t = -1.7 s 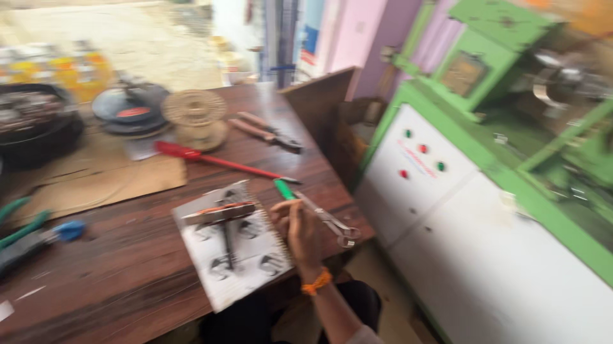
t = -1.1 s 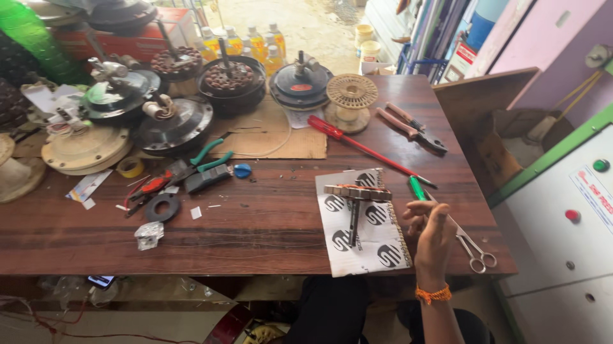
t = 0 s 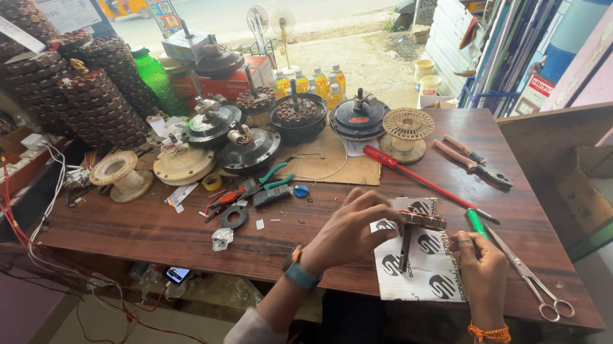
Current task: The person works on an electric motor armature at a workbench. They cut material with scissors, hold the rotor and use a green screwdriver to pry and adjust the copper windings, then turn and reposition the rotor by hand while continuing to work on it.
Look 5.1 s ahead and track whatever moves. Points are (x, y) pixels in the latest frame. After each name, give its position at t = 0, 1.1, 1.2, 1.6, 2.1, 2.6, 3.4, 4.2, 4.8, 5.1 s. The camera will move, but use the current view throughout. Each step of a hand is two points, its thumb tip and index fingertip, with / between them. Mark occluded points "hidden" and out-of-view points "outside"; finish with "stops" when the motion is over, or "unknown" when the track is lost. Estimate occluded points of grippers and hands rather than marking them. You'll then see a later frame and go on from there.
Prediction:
copper-wound motor armature with shaft: (412, 221) (400, 201) (391, 201) (400, 207) (399, 209) (388, 214) (400, 211) (402, 210) (414, 216) (418, 216)
left hand: (394, 240)/(399, 224) (391, 206)/(383, 167) (385, 204)/(375, 166) (384, 220)/(373, 170) (385, 223)/(372, 172) (378, 224)/(367, 174) (384, 228)/(378, 179) (389, 228)/(384, 175) (395, 230)/(397, 178) (398, 229)/(405, 183)
right hand: (461, 233)/(454, 238) (466, 248)/(459, 253) (467, 251)/(460, 256) (464, 256)/(459, 261) (456, 249)/(454, 248) (416, 229)/(421, 206) (419, 197)/(419, 181) (392, 208)/(401, 179) (452, 215)/(449, 205) (453, 238)/(449, 230)

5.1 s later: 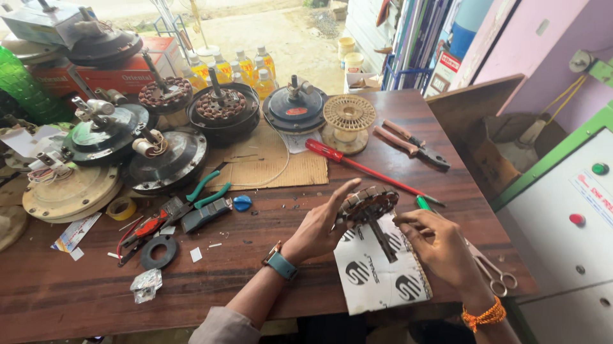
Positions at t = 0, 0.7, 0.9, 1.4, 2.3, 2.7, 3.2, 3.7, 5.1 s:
copper-wound motor armature with shaft: (366, 207) (376, 218) (376, 218) (375, 219) (373, 215) (375, 216) (371, 220) (372, 217) (382, 218)
left hand: (349, 225)/(352, 178) (352, 227)/(390, 207) (352, 221)/(387, 205) (353, 227)/(378, 208) (358, 222)/(378, 201) (350, 219)/(385, 200) (353, 225)/(385, 205) (359, 244)/(388, 238) (382, 233)/(379, 214)
right hand: (403, 227)/(397, 218) (409, 253)/(405, 247) (410, 254)/(406, 246) (407, 248)/(404, 241) (386, 248)/(390, 239) (412, 265)/(406, 261) (387, 280)/(375, 272) (387, 276)/(376, 268) (411, 248)/(407, 248)

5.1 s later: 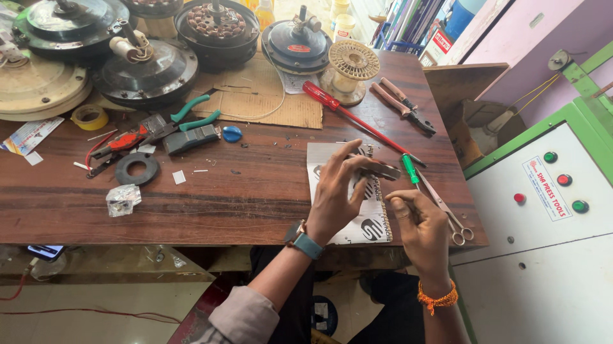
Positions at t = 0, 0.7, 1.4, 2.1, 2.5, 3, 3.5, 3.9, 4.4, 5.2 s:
copper-wound motor armature with shaft: (372, 168) (391, 182) (354, 166) (366, 169) (371, 172) (364, 175) (358, 176) (365, 171) (362, 176) (363, 176)
white printed cardboard sheet: (348, 193) (348, 193) (348, 193) (348, 193) (348, 193) (358, 203) stops
left hand: (368, 183)/(370, 164) (388, 199)/(388, 192) (346, 180)/(342, 174) (363, 179)/(359, 171) (360, 175)/(353, 151) (357, 194)/(339, 173) (359, 171)/(363, 155) (350, 179)/(356, 172) (341, 179)/(348, 174) (344, 187)/(347, 175)
right hand: (394, 199)/(388, 199) (409, 193)/(410, 192) (364, 184)/(368, 175) (370, 159)/(378, 155) (364, 149)/(371, 142) (346, 154)/(361, 145) (347, 150)/(364, 145) (359, 186)/(367, 178) (343, 202)/(344, 204) (357, 201)/(356, 205)

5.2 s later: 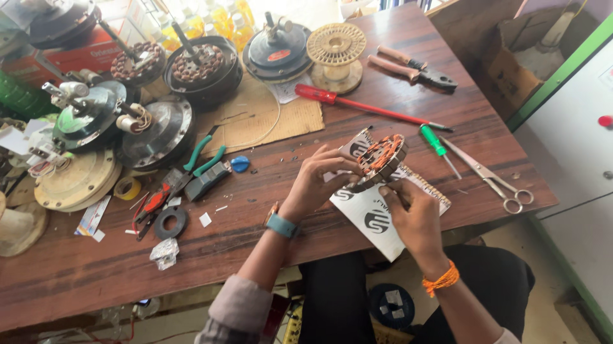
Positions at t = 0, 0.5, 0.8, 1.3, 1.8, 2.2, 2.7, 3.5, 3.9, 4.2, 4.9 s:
left hand: (361, 182)/(362, 168) (393, 171)/(386, 146) (380, 172)/(381, 146) (377, 171)/(369, 155) (381, 173)/(374, 156) (382, 174)/(375, 157) (364, 150)/(335, 112) (354, 155)/(343, 116) (355, 158)/(347, 129) (372, 180)/(366, 158) (388, 180)/(374, 171)
right hand: (383, 190)/(385, 193) (392, 185)/(392, 184) (388, 194)/(389, 191) (401, 172)/(404, 165) (397, 155)/(393, 147) (392, 149)/(392, 141) (359, 147)/(369, 139) (377, 181)/(381, 176) (374, 193)/(377, 193) (397, 190)/(401, 185) (411, 175)/(412, 170)

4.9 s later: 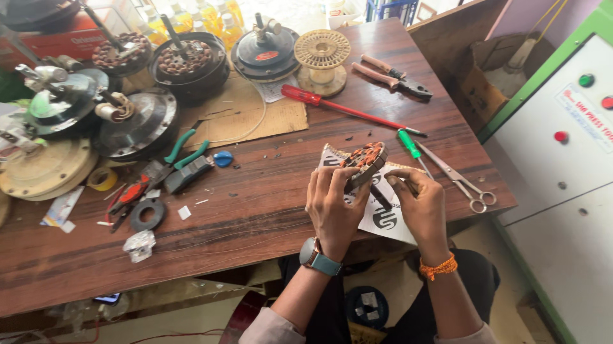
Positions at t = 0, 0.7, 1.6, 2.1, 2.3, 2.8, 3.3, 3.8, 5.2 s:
copper-wound motor armature with shaft: (361, 167) (366, 168) (357, 174) (348, 174) (344, 172) (340, 165) (346, 164) (347, 168) (348, 202)
left hand: (367, 180)/(354, 170) (374, 178)/(362, 172) (373, 173)/(393, 138) (351, 181)/(368, 131) (351, 181)/(363, 117) (346, 160)/(323, 112) (350, 165)/(342, 143) (352, 169)/(340, 152) (358, 209)/(350, 193)
right hand: (389, 177)/(390, 172) (376, 160)/(380, 154) (369, 151)/(378, 145) (362, 153)/(376, 148) (355, 153)/(365, 148) (352, 168)/(353, 162) (362, 175)/(363, 170) (397, 167)/(399, 164) (382, 157)/(380, 151)

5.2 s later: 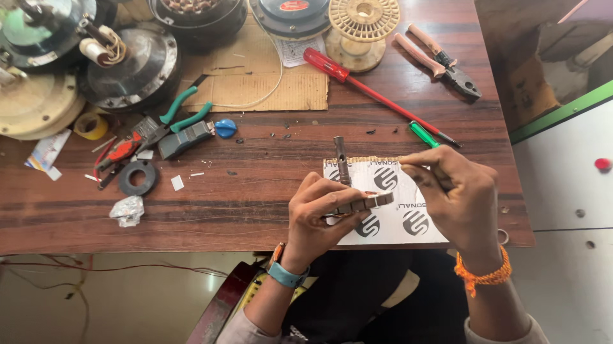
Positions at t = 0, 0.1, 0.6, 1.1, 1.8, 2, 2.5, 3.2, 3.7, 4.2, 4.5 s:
copper-wound motor armature with shaft: (356, 204) (357, 205) (359, 199) (357, 187) (361, 189) (355, 190) (357, 194) (352, 192) (355, 197) stops
left hand: (365, 212)/(361, 195) (369, 215)/(365, 197) (376, 212)/(341, 182) (368, 200)/(336, 159) (374, 196)/(365, 177) (371, 198)/(359, 176) (368, 198)/(356, 182) (359, 196)/(346, 182) (377, 202)/(352, 189) stops
right hand: (408, 165)/(407, 158) (397, 159)/(396, 151) (347, 160)/(355, 151) (387, 192)/(394, 186) (408, 197)/(410, 196) (398, 197)/(397, 196) (406, 189)/(415, 192) (402, 183)/(403, 176) (406, 208)/(407, 202) (380, 185)/(385, 179) (381, 183)/(386, 178)

